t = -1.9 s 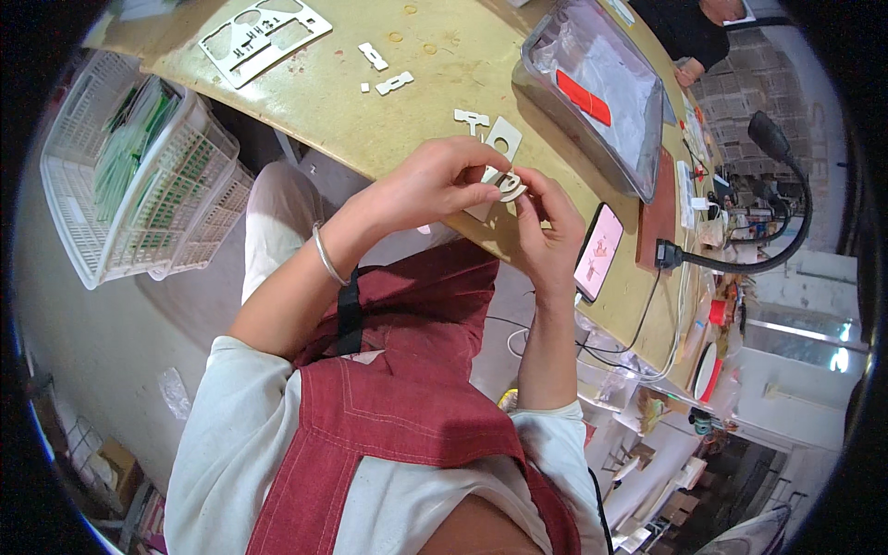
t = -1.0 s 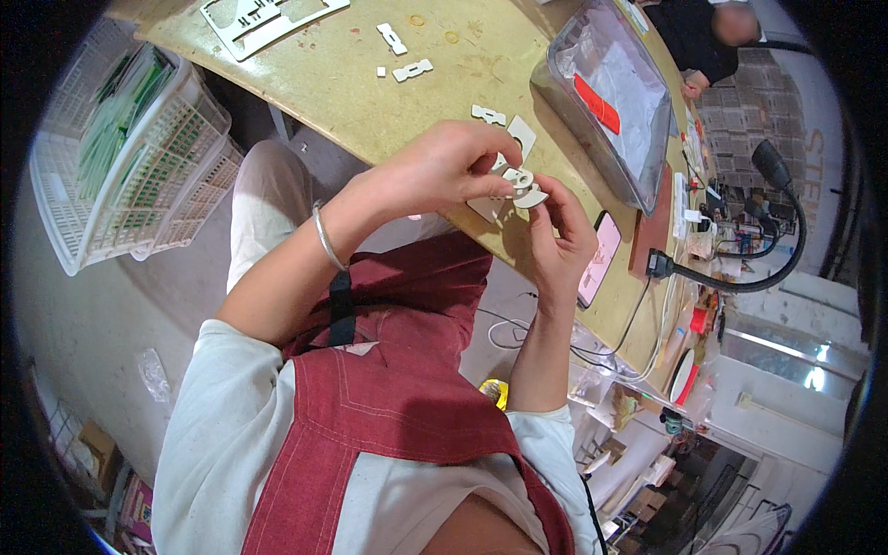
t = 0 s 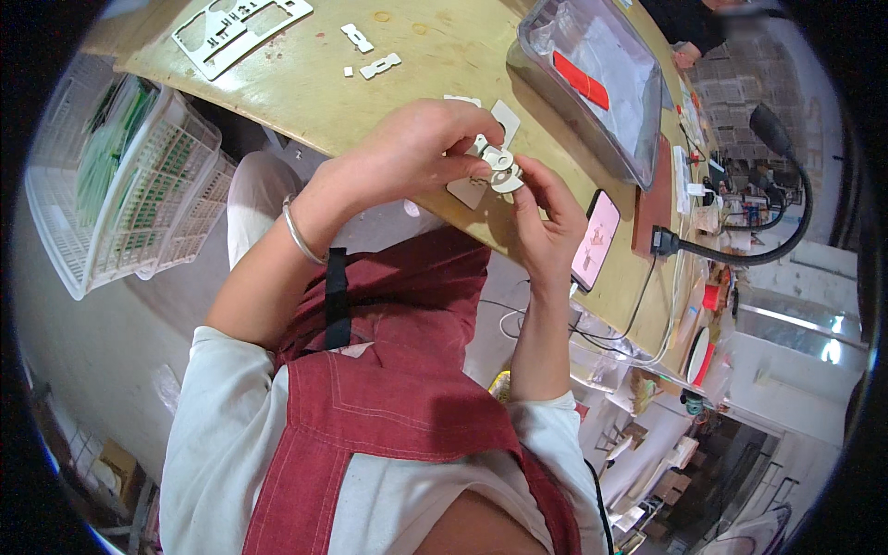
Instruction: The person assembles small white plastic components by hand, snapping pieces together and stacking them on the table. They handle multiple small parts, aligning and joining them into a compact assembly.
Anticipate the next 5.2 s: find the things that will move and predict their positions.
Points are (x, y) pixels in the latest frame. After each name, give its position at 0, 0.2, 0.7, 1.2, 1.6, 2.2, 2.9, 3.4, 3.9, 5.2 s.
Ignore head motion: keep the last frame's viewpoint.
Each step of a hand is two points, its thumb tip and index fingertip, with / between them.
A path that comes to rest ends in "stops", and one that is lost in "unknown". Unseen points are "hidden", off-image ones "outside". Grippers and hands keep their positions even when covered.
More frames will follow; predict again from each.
white layered model assembly: (506, 178) (504, 176) (509, 180) (509, 181) (510, 181) (496, 177) (487, 171) (494, 174) (498, 175) (513, 219)
white tapered plate with cutouts: (494, 157) (495, 136) (505, 161) (503, 147) (503, 148) (437, 130) (413, 117) stops
left hand: (486, 171)/(494, 143) (492, 162)/(503, 136) (498, 176)/(506, 154) (498, 165)/(503, 146) (496, 161)/(499, 143) (430, 147)/(451, 114) (447, 179)/(455, 171) (456, 178)/(457, 171) (456, 175)/(454, 170) (412, 131)/(407, 106)
right hand: (517, 186)/(517, 161) (516, 185)/(518, 162) (516, 186)/(519, 163) (516, 188)/(524, 163) (516, 187)/(522, 164) (515, 190)/(515, 167) (506, 187)/(507, 165) (514, 188)/(515, 170) (520, 191)/(521, 172) (529, 230)/(535, 206)

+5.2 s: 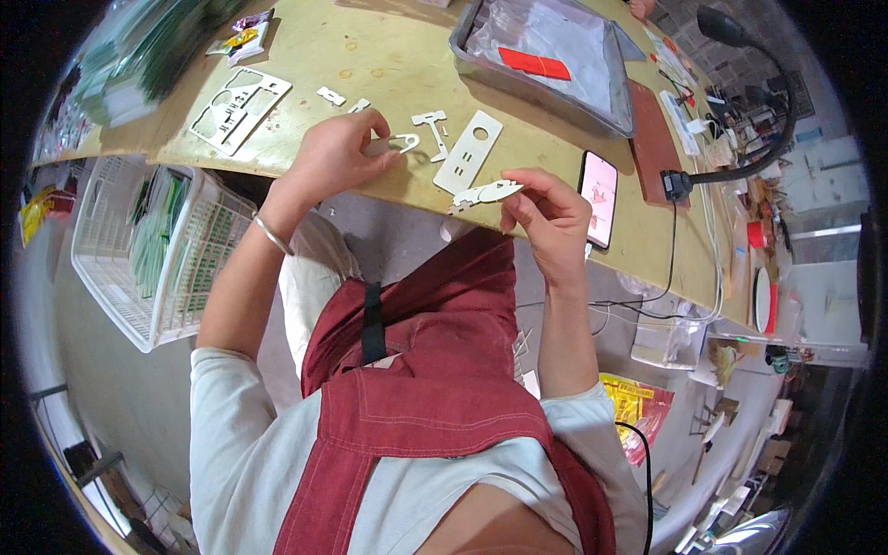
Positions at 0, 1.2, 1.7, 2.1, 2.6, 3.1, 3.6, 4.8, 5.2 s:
white layered model assembly: (487, 193) (508, 217) (507, 209) (499, 217) (497, 230) (498, 237) (485, 215) (458, 192) (449, 190)
white tapered plate with cutouts: (393, 143) (492, 199) (480, 195) (484, 203) (482, 210) (483, 216) (469, 205) (454, 189) (444, 187)
tiny white connector peg: hidden hidden hidden hidden hidden hidden (415, 149) (449, 138) (448, 154)
left hand: (394, 154)/(385, 136) (482, 224)/(472, 188) (470, 221)/(460, 186) (470, 225)/(462, 190) (468, 233)/(471, 193) (466, 236)/(472, 197) (414, 139)/(441, 126) (430, 152)/(443, 136) (435, 161)/(437, 147)
right hand: (505, 198)/(502, 176) (509, 215)/(501, 191) (512, 212)/(504, 193) (508, 214)/(502, 199) (501, 221)/(500, 188) (500, 227)/(494, 197) (498, 217)/(495, 193) (481, 203)/(467, 173) (468, 206)/(457, 174)

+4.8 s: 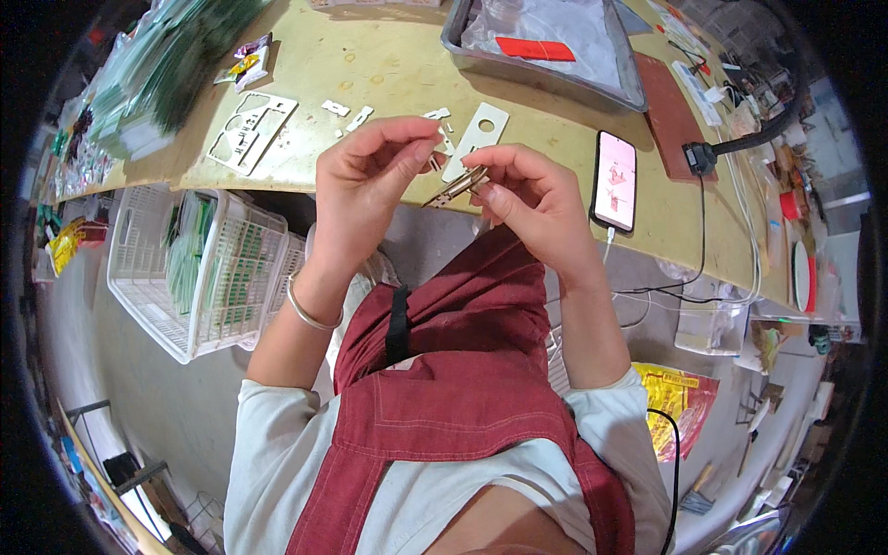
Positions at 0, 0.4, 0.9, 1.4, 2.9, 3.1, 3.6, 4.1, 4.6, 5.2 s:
white layered model assembly: (459, 186) (451, 185) (452, 185) (453, 186) (460, 197) (459, 199) stops
white tapered plate with cutouts: (454, 183) (444, 182) hidden hidden (449, 198) (448, 202) stops
tiny white connector peg: (441, 133) (444, 149) (447, 166) (446, 162) (450, 184) (449, 184) (443, 186) stops
left hand: (425, 149)/(435, 132) (432, 158)/(431, 144) (434, 165)/(434, 151) (429, 173)/(429, 160) (437, 191)/(433, 174) (435, 188)/(433, 171) (431, 190)/(432, 179) stops
right hand: (484, 194)/(466, 166) (473, 198)/(457, 168) (471, 199)/(459, 168) (472, 201)/(458, 169) (474, 203)/(474, 192) (473, 202)/(472, 193) (472, 195)/(469, 187) (468, 199)/(465, 190) stops

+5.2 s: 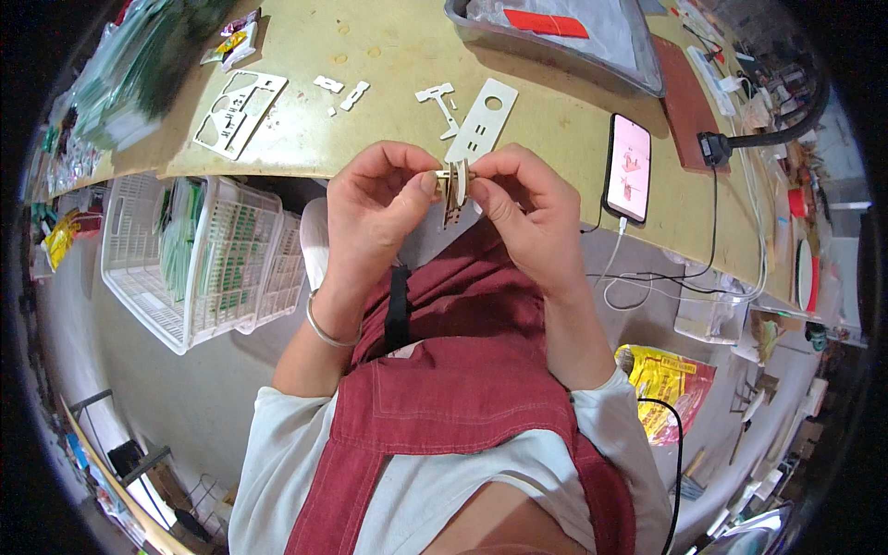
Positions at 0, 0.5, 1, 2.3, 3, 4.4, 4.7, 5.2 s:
white layered model assembly: (458, 189) (456, 189) (454, 195) (449, 192) (450, 191) (484, 163) (487, 143) (490, 138)
white tapered plate with cutouts: (450, 194) (447, 192) (445, 198) (443, 196) (444, 194) (476, 163) (477, 152) (479, 136)
left hand: (431, 180)/(429, 166) (432, 186)/(432, 168) (433, 190)/(432, 173) (425, 188)/(424, 173) (428, 188)/(429, 173) (474, 196)/(476, 147) (481, 174)/(486, 123) (482, 169)/(486, 124)
right hand: (470, 187)/(469, 176) (467, 192)/(469, 180) (468, 191)/(467, 187) (463, 194)/(467, 187) (464, 193)/(464, 187) (499, 168)/(498, 152) (508, 150)/(500, 132) (508, 142)/(507, 137)

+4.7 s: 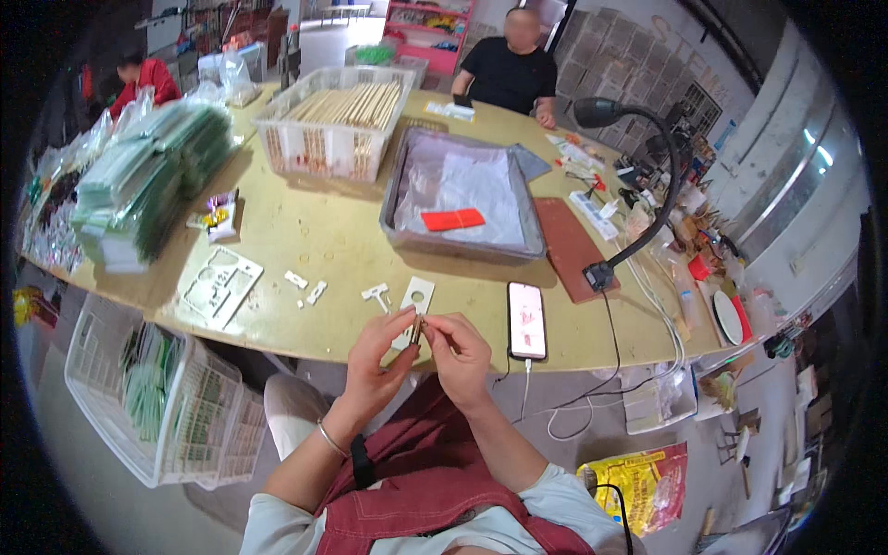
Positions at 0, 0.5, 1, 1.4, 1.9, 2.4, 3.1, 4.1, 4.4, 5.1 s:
white layered model assembly: (416, 329) (418, 325) (415, 312) (418, 310) (418, 312) (416, 314) (422, 313) (430, 316) (432, 319) (421, 323)
white tapered plate with cutouts: (411, 336) (410, 325) (410, 314) (413, 310) (412, 312) (408, 318) (412, 317) (422, 317) (424, 319) (417, 321)
left hand: (415, 351)/(415, 316) (415, 348)/(414, 316) (412, 334)/(408, 286) (416, 327)/(415, 280) (413, 329)/(414, 280) (411, 333)/(419, 281) (408, 330)/(423, 286) (408, 333)/(421, 302) (412, 335)/(418, 287) (392, 339)/(388, 284)

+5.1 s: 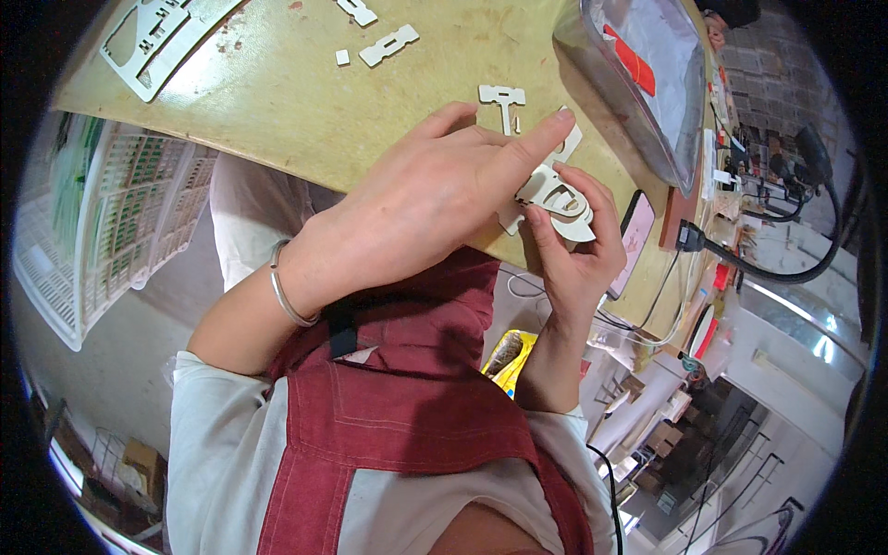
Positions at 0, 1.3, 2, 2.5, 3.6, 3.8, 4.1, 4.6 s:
white layered model assembly: (558, 203) (559, 211) (561, 207) (557, 189) (554, 233) (555, 229) (551, 227) (546, 227)
white tapered plate with cutouts: (552, 194) (554, 203) (556, 199) (550, 182) (547, 227) (547, 223) (542, 220) (536, 220)
left hand: (496, 198)/(564, 120) (497, 211)/(568, 131) (498, 212)/(572, 135) (474, 210)/(515, 170) (502, 255)/(498, 275) (501, 250)/(497, 272) (500, 246)/(496, 261) (515, 240)/(557, 203)
right hand: (524, 210)/(562, 171) (523, 214)/(560, 174) (528, 211)/(559, 175) (525, 199)/(555, 167) (523, 246)/(551, 209) (521, 244)/(550, 204) (517, 246)/(545, 199) (517, 244)/(547, 197)

